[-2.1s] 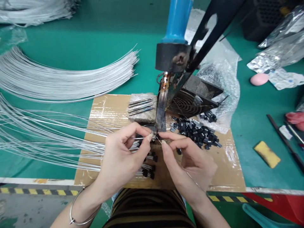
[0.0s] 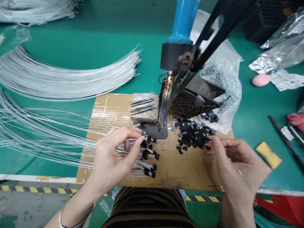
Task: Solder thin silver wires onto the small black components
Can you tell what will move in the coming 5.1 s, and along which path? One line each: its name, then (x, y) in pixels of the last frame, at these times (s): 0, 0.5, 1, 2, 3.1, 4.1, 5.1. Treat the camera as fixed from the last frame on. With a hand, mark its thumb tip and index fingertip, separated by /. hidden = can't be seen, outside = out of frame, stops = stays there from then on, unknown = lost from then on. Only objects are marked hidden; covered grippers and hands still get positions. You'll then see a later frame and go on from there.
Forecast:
solder wire: (233, 165) (224, 167) (225, 165) hidden (187, 175) (185, 163) (185, 160)
small bunch of thin silver wires: (133, 139) (125, 129) hidden hidden hidden hidden hidden
small bunch of thin silver wires: hidden hidden (109, 88) (118, 136) (140, 153) (141, 148) (142, 150)
left hand: (141, 139)/(142, 141) (119, 123)/(120, 121) (113, 89)/(112, 91) (114, 135)/(109, 142) (151, 155)/(155, 155) (154, 147)/(153, 154) (154, 149)/(152, 156)

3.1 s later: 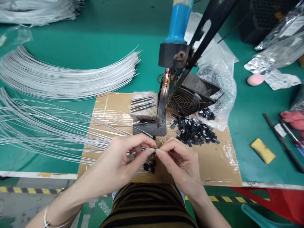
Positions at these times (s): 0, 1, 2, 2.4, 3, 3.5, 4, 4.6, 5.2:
solder wire: (184, 168) (182, 156) (182, 154) (183, 152) (181, 152) (182, 152) (180, 153) (182, 151) (182, 154)
small bunch of thin silver wires: (140, 148) (140, 143) (142, 145) (143, 143) (142, 143) (142, 142) (141, 142) (143, 145) (143, 144)
left hand: (150, 150)/(154, 150) (153, 142)/(152, 149) (153, 144)/(151, 152) (153, 143)/(152, 149) (151, 142)/(152, 147) (153, 140)/(153, 146) (152, 141)/(152, 145) stops
right hand: (158, 150)/(160, 161) (160, 145)/(155, 143) (161, 144)/(160, 150) (163, 142)/(159, 145) (163, 141)/(160, 146) (164, 140)/(159, 144) (160, 142)/(156, 142) (162, 143)/(161, 149) (161, 142)/(158, 144)

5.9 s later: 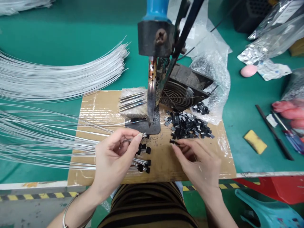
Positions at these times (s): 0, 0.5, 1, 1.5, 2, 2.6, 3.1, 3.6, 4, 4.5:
solder wire: (195, 159) (194, 159) (190, 153) (181, 152) (181, 154) (182, 153) (175, 152) (179, 153) stops
small bunch of thin silver wires: (129, 139) (130, 140) (131, 140) (136, 143) (137, 142) (136, 135) (134, 132) (132, 129) stops
small black component: (172, 142) (175, 143) (165, 141) (154, 139) (153, 140) (154, 132) (151, 128) stops
left hand: (139, 137)/(141, 137) (140, 138)/(142, 141) (139, 138)/(140, 141) (148, 141)/(150, 145) (149, 140)/(151, 145) (148, 133)/(148, 139) (146, 129)/(148, 133) (146, 127)/(146, 131) stops
right hand: (176, 144)/(177, 144) (177, 146)/(175, 144) (164, 142)/(166, 142) (157, 137)/(155, 135) (156, 138)/(152, 137) (175, 140)/(172, 147) (161, 136)/(166, 147) stops

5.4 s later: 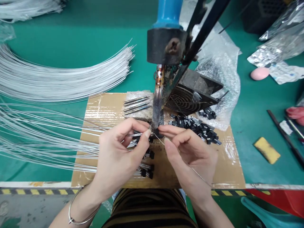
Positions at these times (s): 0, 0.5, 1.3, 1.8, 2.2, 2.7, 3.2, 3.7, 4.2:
solder wire: (185, 163) (184, 163) (183, 163) (181, 164) (180, 164) stops
right hand: (164, 141)/(170, 154) (164, 141)/(170, 153) (164, 141)/(168, 153) (163, 142)/(166, 151) (162, 144)/(164, 151) (161, 144)/(163, 151) (161, 143)/(163, 150) (161, 144)/(163, 152) (160, 144)/(164, 153)

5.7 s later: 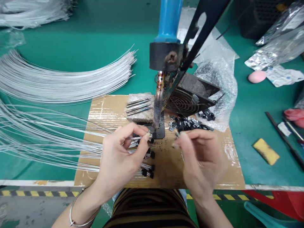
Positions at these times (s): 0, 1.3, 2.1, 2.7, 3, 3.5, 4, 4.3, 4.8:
solder wire: (183, 158) hidden hidden (173, 165) (174, 165) (184, 155) (176, 155) stops
small bunch of thin silver wires: hidden (109, 90) (121, 143) (138, 152) (141, 151) (138, 147) (137, 146) stops
left hand: (147, 137)/(148, 141) (112, 89)/(112, 92) (118, 143)/(113, 151) (132, 148)/(125, 159) (137, 150)/(139, 147) (149, 147)/(146, 153) (150, 146)/(148, 149) stops
right hand: (183, 136)/(183, 141) (220, 143)/(195, 142) (192, 150)/(179, 156) (156, 155)/(155, 164) (158, 153)/(156, 163) (167, 144)/(161, 152) (157, 149)/(151, 145) (159, 146)/(153, 144) (156, 149)/(151, 144)

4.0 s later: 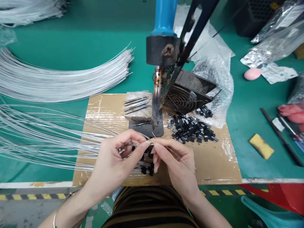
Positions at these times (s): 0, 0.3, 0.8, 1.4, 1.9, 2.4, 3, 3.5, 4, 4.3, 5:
right hand: (155, 147)/(150, 143) (158, 144)/(152, 141) (155, 147)/(150, 142) (155, 145)/(151, 146) (157, 145)/(152, 147) (157, 143)/(153, 145) (160, 141)/(153, 140) (156, 143)/(152, 141) (156, 144)/(153, 144) (156, 145)/(156, 150) (158, 143)/(155, 143)

